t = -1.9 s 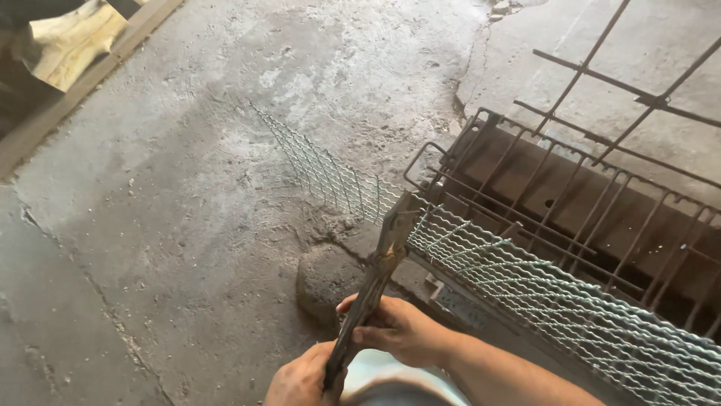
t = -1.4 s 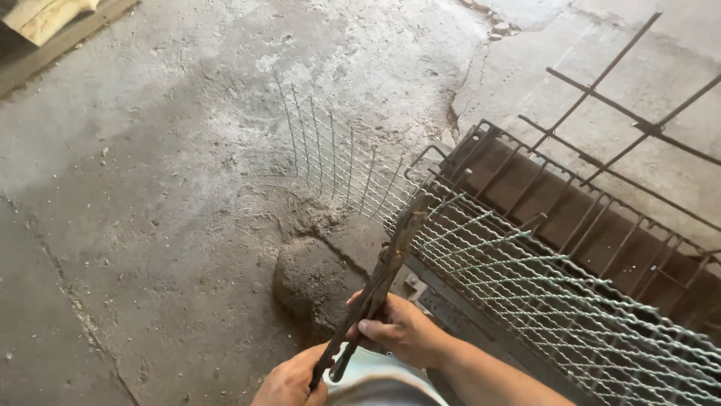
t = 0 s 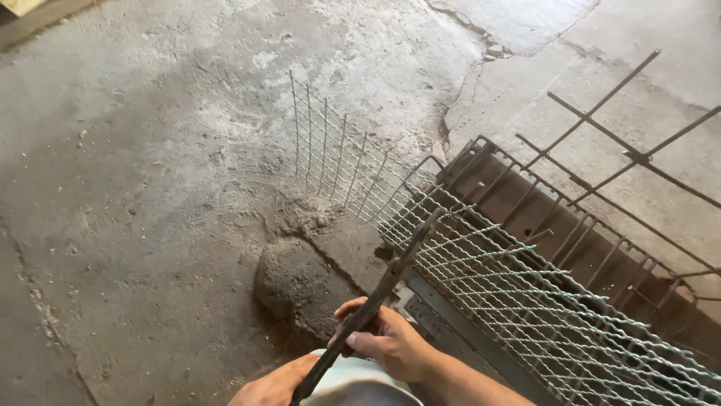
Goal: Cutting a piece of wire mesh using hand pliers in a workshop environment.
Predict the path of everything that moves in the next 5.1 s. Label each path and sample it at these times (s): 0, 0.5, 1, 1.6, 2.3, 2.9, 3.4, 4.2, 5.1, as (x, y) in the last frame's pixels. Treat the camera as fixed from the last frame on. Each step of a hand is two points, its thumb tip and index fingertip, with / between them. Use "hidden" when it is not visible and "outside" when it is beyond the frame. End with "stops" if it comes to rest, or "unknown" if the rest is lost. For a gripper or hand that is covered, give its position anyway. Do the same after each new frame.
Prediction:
long-handled metal cutting pliers: (377, 297) (363, 304) (364, 300) (369, 297) (372, 281) (368, 283) (368, 279) (364, 275) (360, 282)
left hand: (327, 401)/(341, 348) (299, 396)/(325, 361) stops
right hand: (348, 338)/(337, 317) (338, 337)/(331, 316) (339, 336)/(333, 309) (351, 327)/(342, 301) (354, 313)/(340, 290) (365, 326)/(340, 285) (348, 323)/(340, 281) (347, 313)/(341, 279) (346, 325)/(343, 282)

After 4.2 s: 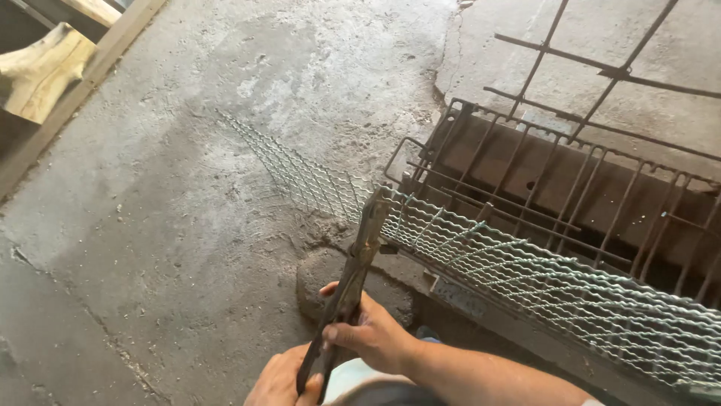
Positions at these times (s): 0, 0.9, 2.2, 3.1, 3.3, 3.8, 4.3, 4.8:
long-handled metal cutting pliers: (348, 285) (350, 292) (348, 290) (348, 288) (348, 286) (355, 285) (369, 283) (340, 301)
left hand: (317, 374)/(335, 346) (309, 405)/(321, 357) (329, 392)/(317, 349) (333, 388)/(317, 398) (329, 387)/(326, 387) (326, 385)/(327, 337) (349, 349)/(348, 342) outside/(322, 353)
right hand: (326, 334)/(323, 297) (325, 347)/(327, 299) (330, 333)/(321, 299) (321, 352)/(320, 293) (318, 349)/(317, 297) (322, 343)/(320, 297) (331, 325)/(335, 291) (308, 351)/(301, 316)

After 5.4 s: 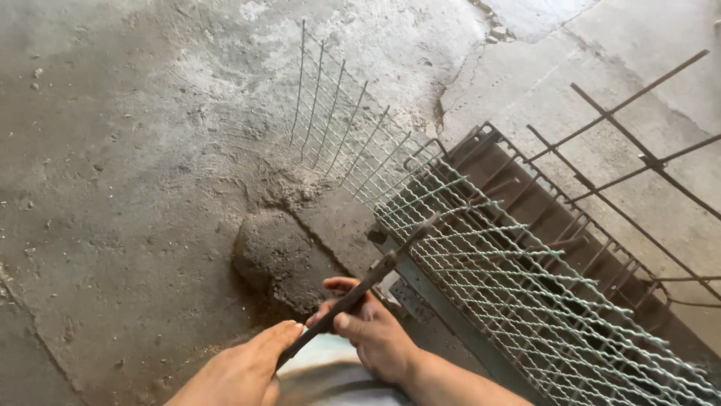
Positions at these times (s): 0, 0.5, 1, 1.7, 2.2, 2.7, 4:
long-handled metal cutting pliers: (368, 283) (359, 284) (364, 282) (366, 269) (362, 271) (357, 276) (371, 277)
left hand: (267, 384)/(298, 328) (278, 385)/(305, 328) (277, 382)/(306, 329) (293, 355)/(303, 321) (307, 355)/(308, 313) (304, 368)/(309, 311) (286, 384)/(329, 335)
right hand: (337, 320)/(327, 284) (333, 316)/(330, 278) (350, 306)/(342, 266) (358, 299)/(352, 259) (361, 299)/(348, 261) (347, 295)/(346, 264) (363, 295)/(355, 255)

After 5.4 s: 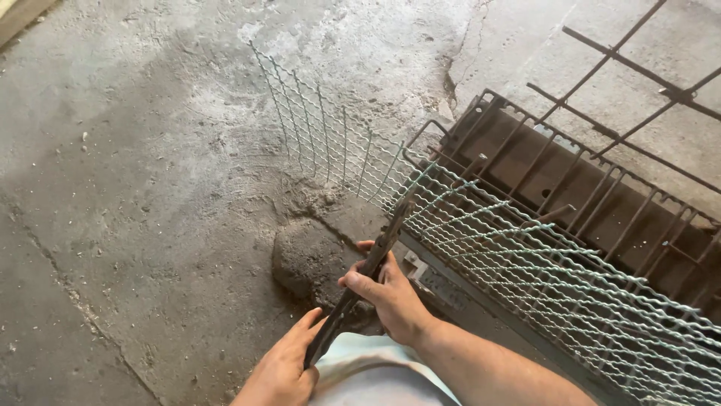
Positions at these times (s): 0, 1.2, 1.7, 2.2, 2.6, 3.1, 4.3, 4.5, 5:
left hand: (304, 372)/(327, 314) (329, 339)/(332, 305) (331, 350)/(327, 320) (339, 346)/(316, 350) (333, 345)/(325, 321) (315, 360)/(322, 320) (309, 358)/(330, 315) (310, 354)/(329, 314) (307, 355)/(323, 311)

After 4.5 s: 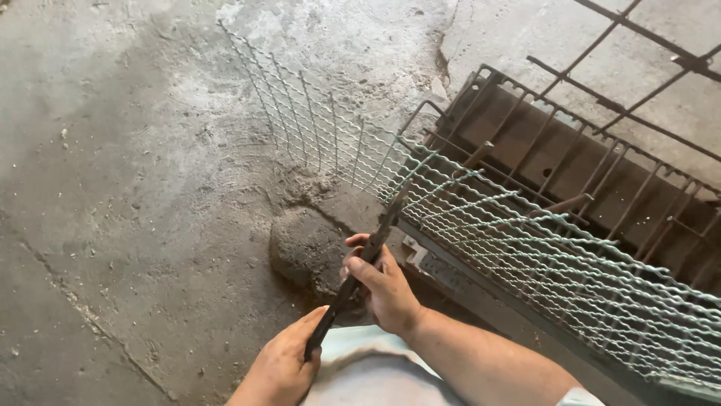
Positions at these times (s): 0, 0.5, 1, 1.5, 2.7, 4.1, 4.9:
long-handled metal cutting pliers: (363, 264) (362, 262) (360, 261) (365, 262) (361, 274) (354, 271) (350, 275)
left hand: (311, 352)/(328, 310) (308, 353)/(322, 306) (316, 359)/(323, 305) (336, 338)/(317, 347) (302, 377)/(322, 325) (305, 355)/(327, 307) (301, 354)/(323, 308)
right hand: (351, 261)/(348, 245) (351, 259)/(347, 243) (353, 257)/(347, 244) (356, 256)/(350, 244) (366, 265)/(351, 249) (360, 251)/(345, 244) (356, 253)/(341, 249)

